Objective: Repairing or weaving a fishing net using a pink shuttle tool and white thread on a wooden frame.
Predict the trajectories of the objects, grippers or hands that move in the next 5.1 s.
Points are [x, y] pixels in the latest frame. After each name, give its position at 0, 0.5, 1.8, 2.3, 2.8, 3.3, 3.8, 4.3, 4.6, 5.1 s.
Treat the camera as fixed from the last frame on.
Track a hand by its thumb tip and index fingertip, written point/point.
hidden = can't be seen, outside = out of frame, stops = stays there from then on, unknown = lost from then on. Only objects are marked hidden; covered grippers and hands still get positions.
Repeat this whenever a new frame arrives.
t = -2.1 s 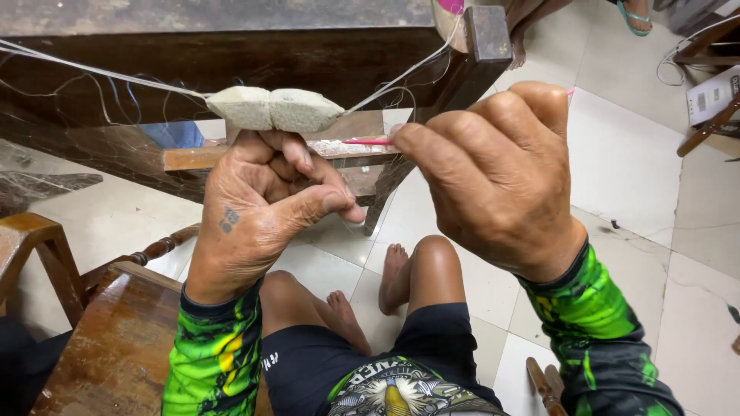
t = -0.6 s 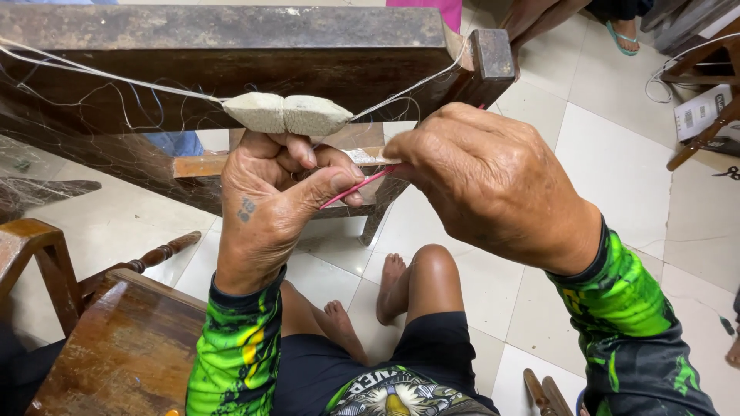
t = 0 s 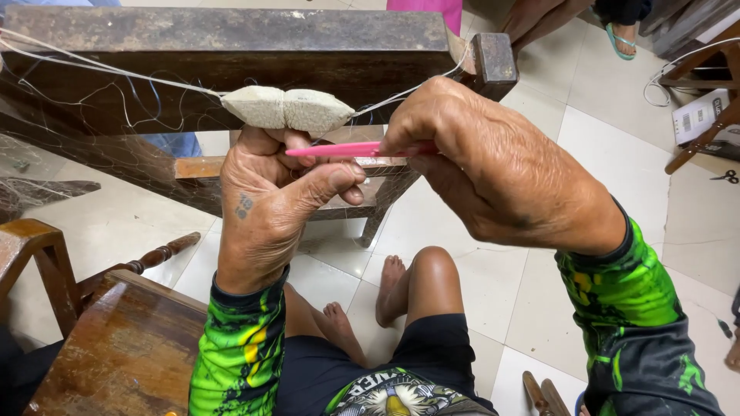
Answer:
pink netting shuttle: [358, 149] [363, 185] [578, 318] [586, 325] [616, 320] [457, 300] [465, 337] [468, 351] [465, 366] [473, 370]
fishing net with white floats: [284, 122] [282, 115] [285, 122] [288, 119] [288, 124] [277, 126] [276, 121] [270, 119] [271, 120] [264, 130]
left hand: [355, 169]/[310, 162] [354, 169]/[302, 159] [357, 162]/[317, 162] [356, 166]/[320, 161] [351, 176]/[316, 165] [346, 186]/[308, 164] [350, 177]/[308, 157] [351, 173]/[310, 145] [356, 184]/[314, 159] [326, 182]/[296, 169]
right hand: [420, 143]/[394, 150] [407, 140]/[393, 145] [547, 307]/[531, 299] [585, 340]/[526, 318] [676, 400]/[690, 345] [457, 304]/[432, 299] [457, 335]/[438, 338] [460, 347]/[440, 353] [455, 365]/[435, 371] [461, 367]/[441, 375]

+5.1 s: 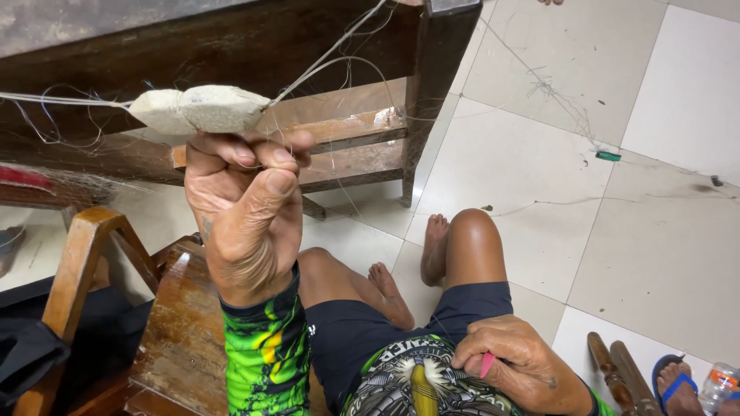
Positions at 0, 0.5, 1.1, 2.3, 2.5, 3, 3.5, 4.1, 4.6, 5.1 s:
pink netting shuttle: [487, 364] [510, 341] [499, 390] [433, 409] [433, 410] [423, 400] [477, 334] [618, 264] [520, 207] [267, 60]
fishing net with white floats: [194, 125] [194, 127] [203, 120] [220, 124] [221, 123] [231, 123] [226, 122] [238, 114] [232, 109] [245, 126]
left hand: [283, 174]/[246, 163] [286, 177]/[249, 168] [310, 169]/[267, 161] [328, 172]/[293, 161] [335, 172]/[296, 154] [344, 172]/[306, 160] [324, 171]/[289, 161] [326, 165]/[296, 153] [333, 157]/[301, 141] [335, 197]/[296, 179]
right hand: [471, 361]/[453, 364] [485, 334]/[471, 305] [483, 369]/[452, 376] [416, 396]/[398, 390] outside/[396, 393] [413, 382]/[395, 379] [474, 334]/[453, 307] [605, 277]/[598, 242] [306, 407]/outside [322, 0]/[316, 32]

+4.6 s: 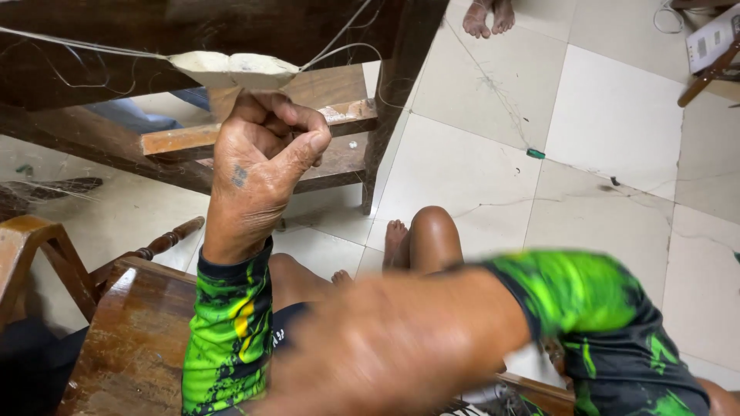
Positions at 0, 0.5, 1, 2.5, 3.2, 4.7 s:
pink netting shuttle: [481, 171] [296, 20] [388, 125] [312, 167] [540, 215] [429, 293]
fishing net with white floats: [231, 83] [251, 92] [249, 95] [251, 97] [271, 84] [245, 85]
left hand: [323, 132]/[293, 117] [332, 159]/[296, 143] [331, 160]/[298, 141] [326, 150]/[302, 140] [344, 139]/[308, 135] [337, 127]/[298, 127]
right hand: [309, 355]/[243, 381] outside/[337, 1] [415, 87]/[409, 107] [336, 165]/[322, 130] [512, 213]/[506, 205] [420, 294]/[421, 292]

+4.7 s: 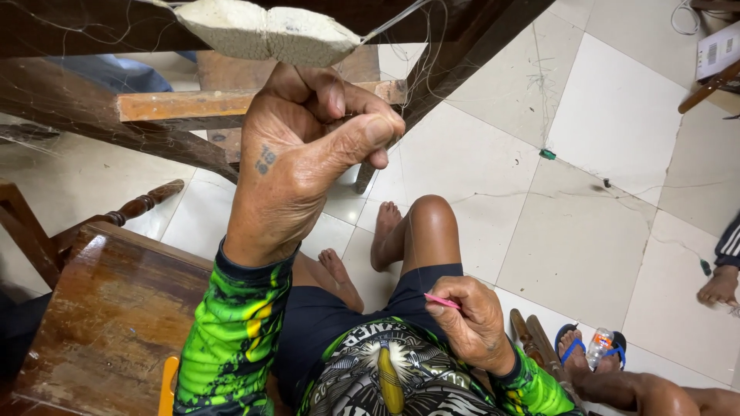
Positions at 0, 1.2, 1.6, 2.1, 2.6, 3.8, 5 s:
pink netting shuttle: [443, 302] [466, 305] [462, 303] [435, 308] [396, 296] [556, 227] hidden
fishing net with white floats: [269, 52] [293, 48] [279, 47] [284, 53] [285, 60] [284, 62] [298, 76]
left hand: [385, 121]/[332, 115] [335, 107]/[317, 99] [355, 126]/[321, 109] [380, 141]/[337, 112] [379, 152]/[342, 116] [375, 158]/[339, 123] [376, 188]/[351, 127]
right hand: [433, 303]/[433, 299] [455, 309]/[455, 302] [451, 307]/[447, 299] [425, 312]/[418, 307] [392, 302]/[385, 291] [545, 230]/[538, 217] unknown

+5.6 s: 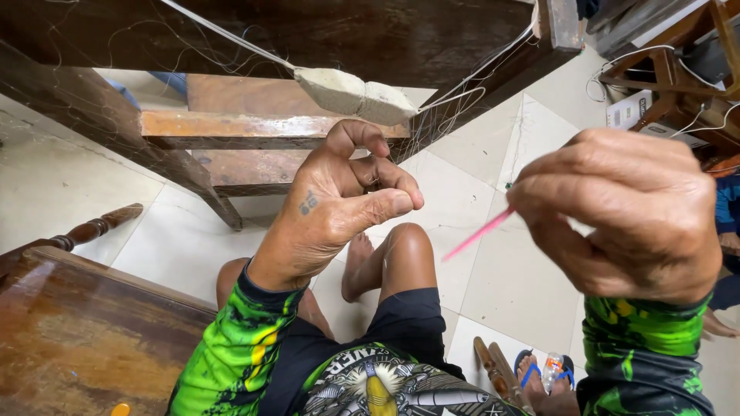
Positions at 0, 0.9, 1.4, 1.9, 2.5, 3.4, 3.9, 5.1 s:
pink netting shuttle: [491, 224] [592, 174] hidden hidden [456, 164] [449, 172] [424, 180] [522, 329]
fishing net with white floats: [358, 110] [346, 104] [355, 105] [363, 107] [365, 114] [369, 114] [361, 110] [355, 85]
left hand: [405, 198]/[382, 156] [396, 189]/[368, 148] [381, 186]/[369, 158] [408, 203]/[409, 203] [414, 204]/[402, 169] [425, 203]/[425, 201] [417, 193]/[414, 191] [412, 155]/[374, 124]
right hand: [516, 196]/[510, 201] [581, 161]/[569, 164] [404, 143]/[368, 131] unknown

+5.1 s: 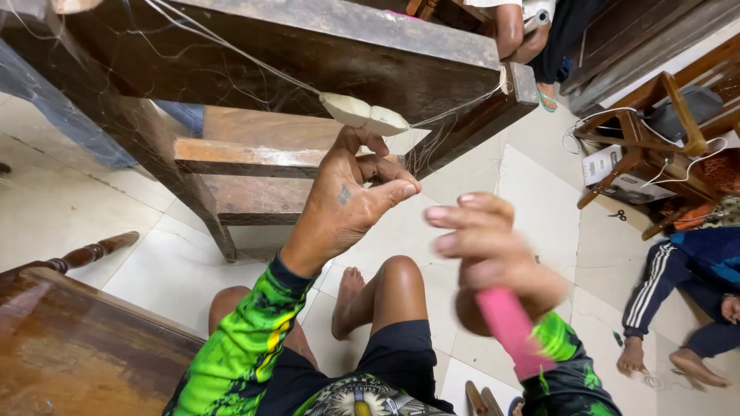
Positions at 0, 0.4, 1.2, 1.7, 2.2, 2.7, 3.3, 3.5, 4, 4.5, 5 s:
pink netting shuttle: [506, 321] [523, 226] [527, 301] [520, 310] [478, 319] [460, 308] [481, 233] [444, 171] [475, 154] [482, 180] [490, 187]
fishing net with white floats: [365, 122] [362, 124] [343, 127] [347, 127] [352, 128] [351, 131] [344, 104] [349, 106] [343, 109] [346, 116] [364, 113]
left hand: [412, 182]/[380, 154] [412, 194]/[382, 161] [404, 192]/[379, 162] [409, 197]/[386, 165] [406, 190]/[381, 164] [403, 188]/[381, 166] [399, 171]/[375, 147] [406, 178]/[381, 154] [397, 177]/[374, 151] [412, 183]/[390, 164] [381, 172]/[363, 144]
right hand: [483, 302]/[469, 279] [523, 224]/[522, 225] [514, 290]/[509, 282] [510, 308]/[497, 301] [470, 323]/[459, 313] [449, 315]/[436, 308] [468, 222]/[460, 201] [435, 171]/[412, 138] [443, 148]/[430, 153] [454, 173]/[444, 177] [457, 177]/[448, 179]

